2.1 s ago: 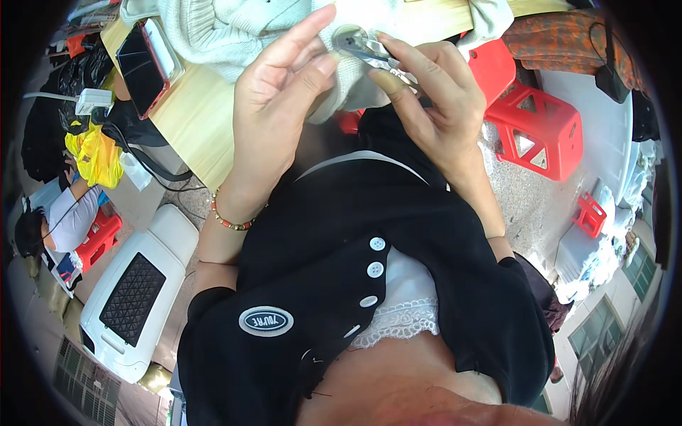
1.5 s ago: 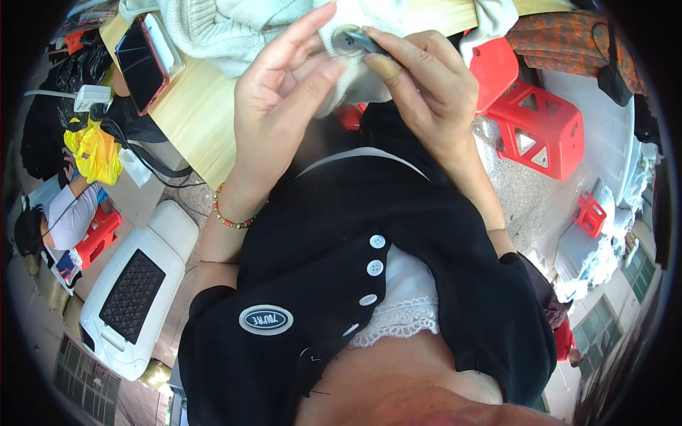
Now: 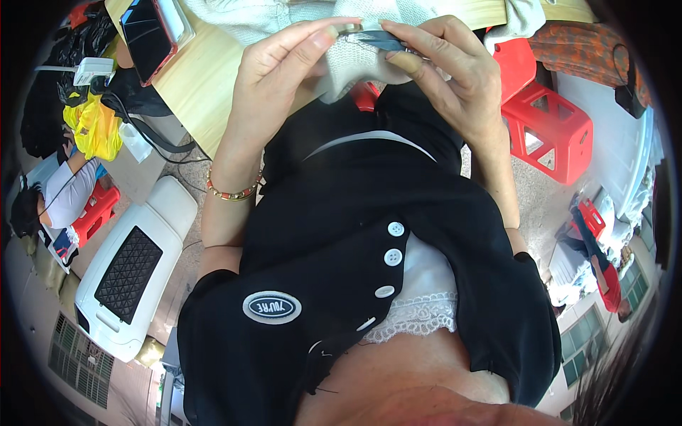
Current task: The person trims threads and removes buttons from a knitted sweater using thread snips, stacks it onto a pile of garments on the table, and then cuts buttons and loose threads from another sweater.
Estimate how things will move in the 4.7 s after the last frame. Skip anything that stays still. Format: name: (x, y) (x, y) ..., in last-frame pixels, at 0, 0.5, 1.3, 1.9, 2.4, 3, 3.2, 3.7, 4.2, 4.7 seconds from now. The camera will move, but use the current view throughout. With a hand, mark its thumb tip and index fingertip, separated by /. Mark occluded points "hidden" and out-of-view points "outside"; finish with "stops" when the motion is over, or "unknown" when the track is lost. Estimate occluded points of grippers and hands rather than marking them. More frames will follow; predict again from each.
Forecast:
metal thread snips: (392, 44) (388, 41) (407, 12) (401, 31) (396, 47) (402, 39) (403, 41) (394, 45) (389, 36) (388, 38)
cream knitted buttoned sweater: (341, 51) (346, 56) (350, 40) (361, 51) (349, 60) (347, 62) (349, 62) (344, 53) (349, 54) (350, 57)
left hand: (323, 34)/(346, 24) (338, 31)/(359, 20) (306, 9)/outside (337, 64)/(339, 19) (332, 56)/(333, 15) (327, 38)/(337, 13) (326, 36)/(339, 16) (319, 30)/(327, 17) (324, 29)/(335, 20) (330, 26)/(340, 15)
right hand: (394, 61)/(383, 26) (393, 57)/(382, 21) (377, 10)/outside outside (398, 67)/(388, 33) (400, 57)/(391, 25) (397, 60)/(392, 26) (392, 64)/(384, 27) (392, 57)/(389, 20) unknown

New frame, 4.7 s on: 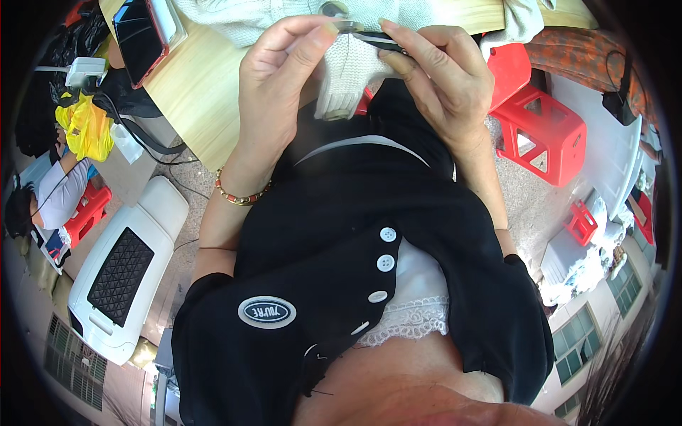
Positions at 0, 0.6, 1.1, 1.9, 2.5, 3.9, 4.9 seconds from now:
metal thread snips: (383, 42) (382, 44) (374, 25) (380, 43) (385, 59) (369, 54) (472, 65)
cream knitted buttoned sweater: (343, 62) (344, 65) (345, 59) (352, 73) (331, 65) (335, 67) (370, 7)
left hand: (323, 30)/(335, 19) (331, 35)/(342, 22) (308, 28)/(336, 8) (328, 98)/(334, 46) (301, 51)/(321, 31) (318, 47)/(334, 29) (380, 42)/(389, 11)

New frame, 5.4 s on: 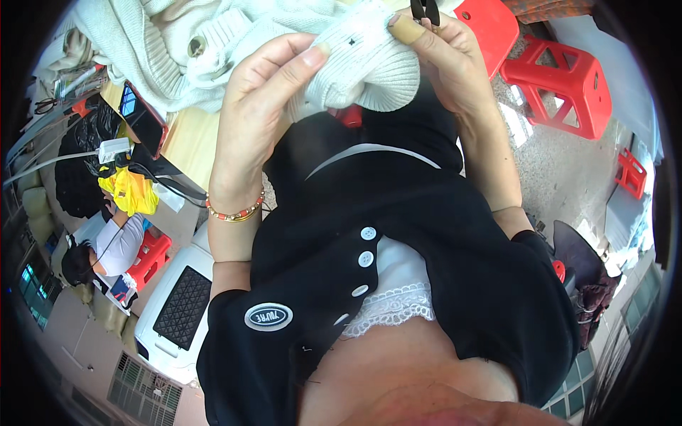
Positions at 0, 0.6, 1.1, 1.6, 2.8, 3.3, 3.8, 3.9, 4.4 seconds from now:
metal thread snips: (425, 13) (422, 34) (395, 44) (434, 48) (430, 28) (396, 43) (470, 13) (526, 10) (538, 12)
cream knitted buttoned sweater: (320, 43) (340, 47) (335, 63) (266, 30) (336, 47) (351, 49) (364, 51) (373, 39) (373, 28)
left hand: (316, 51)/(335, 40) (343, 45)/(356, 39) (343, 43)/(357, 39) (358, 49)/(362, 45) (324, 47)/(344, 38) unknown
right hand: (411, 29)/(394, 20) (403, 54)/(402, 11) (396, 63)/(391, 26) (442, 44)/(433, 13) (411, 40)/outside (391, 57)/(381, 25) (427, 22)/(422, 5) (493, 9)/outside (521, 7)/(514, 9)

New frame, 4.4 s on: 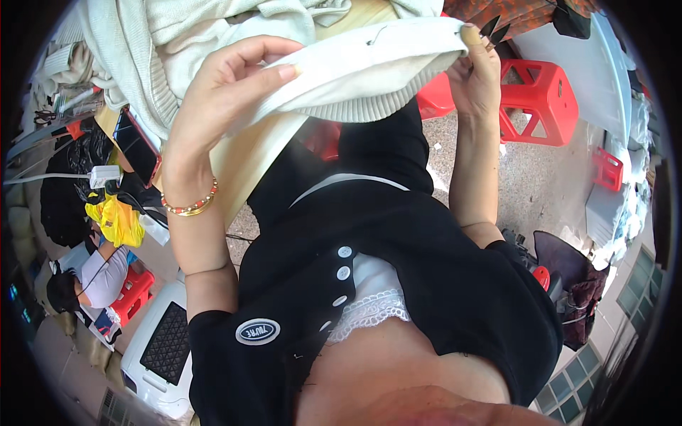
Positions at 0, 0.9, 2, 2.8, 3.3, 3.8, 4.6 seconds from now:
metal thread snips: (489, 35) (348, 78) (508, 65) (514, 76) (518, 84) (489, 83) (437, 75)
cream knitted buttoned sweater: (346, 69) (272, 106) (318, 47) (471, 69) (426, 93) hidden hidden
left hand: (290, 73)/(305, 56) (243, 109)/(252, 93) (166, 78)/(160, 47) (446, 99)/outside (455, 111)/(449, 85) unknown
right hand: (474, 34)/(467, 37) (336, 91)/(335, 61) (498, 56)/(492, 51) (507, 123)/(496, 61) (501, 88)/(490, 62) (474, 80)/(466, 64) (420, 75)/(411, 68)

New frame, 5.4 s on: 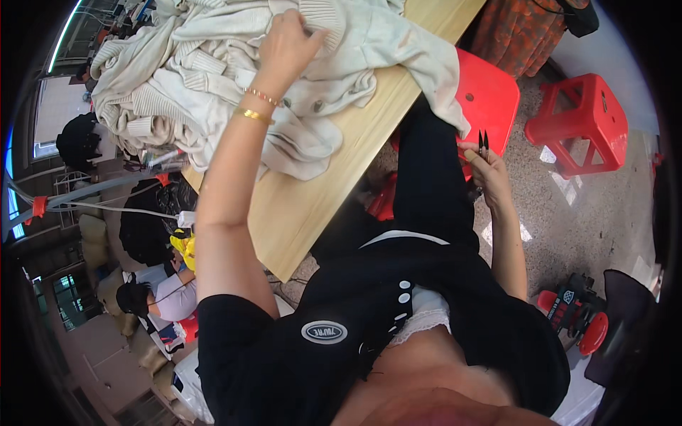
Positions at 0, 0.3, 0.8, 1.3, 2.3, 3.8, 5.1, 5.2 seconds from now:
metal thread snips: (483, 150) (472, 145) (466, 143) (468, 152) (461, 137) (393, 122) (442, 130) (440, 130)
cream knitted buttoned sweater: (186, 96) (186, 96) (186, 96) (161, 69) (256, 125) (297, 123) (295, 167) (298, 166)
left hand: (326, 30)/(299, 18) (314, 88)/(298, 74) (186, 64)/(175, 49) (175, 36)/(166, 33) (372, 178)/(366, 147) (285, 152)/(293, 127) (238, 194)/(228, 184) (227, 192)/(217, 184)
right hand: (468, 152)/(460, 146) (454, 149)/(448, 144) (450, 151)/(444, 146) (453, 157)/(448, 152) (445, 144)/(438, 139) (373, 139)/(368, 130) (420, 139)/(415, 125) (419, 141)/(413, 127)

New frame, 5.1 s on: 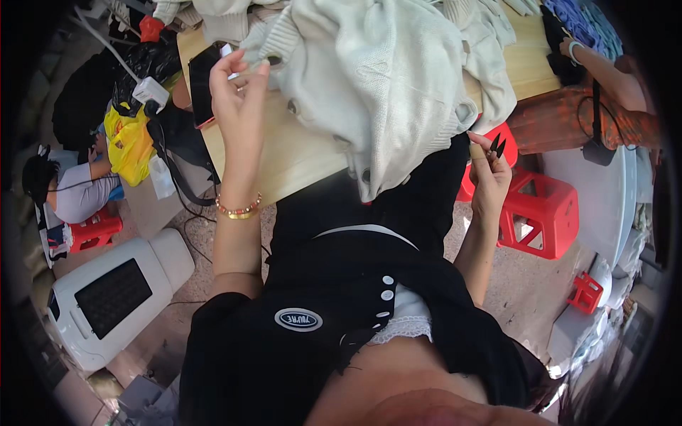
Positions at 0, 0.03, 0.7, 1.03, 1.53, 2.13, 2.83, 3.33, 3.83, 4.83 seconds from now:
metal thread snips: (494, 152) (494, 152) (485, 144) (506, 128) (442, 111) (419, 96) (398, 97) (379, 75) (366, 74) (372, 73)
cream knitted buttoned sweater: (373, 91) (370, 92) (370, 92) (413, 87) (408, 105) (402, 103) (369, 106) (358, 93) (357, 91) (366, 100)
left hand: (272, 76)/(262, 60) (253, 67)/(242, 54) (266, 49)/(275, 41) (361, 54)/(391, 60) (375, 78)/(396, 80) (386, 99)/(372, 51) (324, 89)/(316, 60) (302, 71)/(311, 57) (314, 70)/(323, 59) (315, 77)/(318, 55)
right hand: (474, 147)/(473, 134) (472, 148)/(471, 134) (460, 142)/(463, 124) (499, 129)/(501, 94) (429, 128)/(437, 92) (414, 112)/(415, 87) (396, 115)/(395, 79) (379, 94)/(373, 60) (372, 94)/(363, 61) (376, 89)/(370, 61)

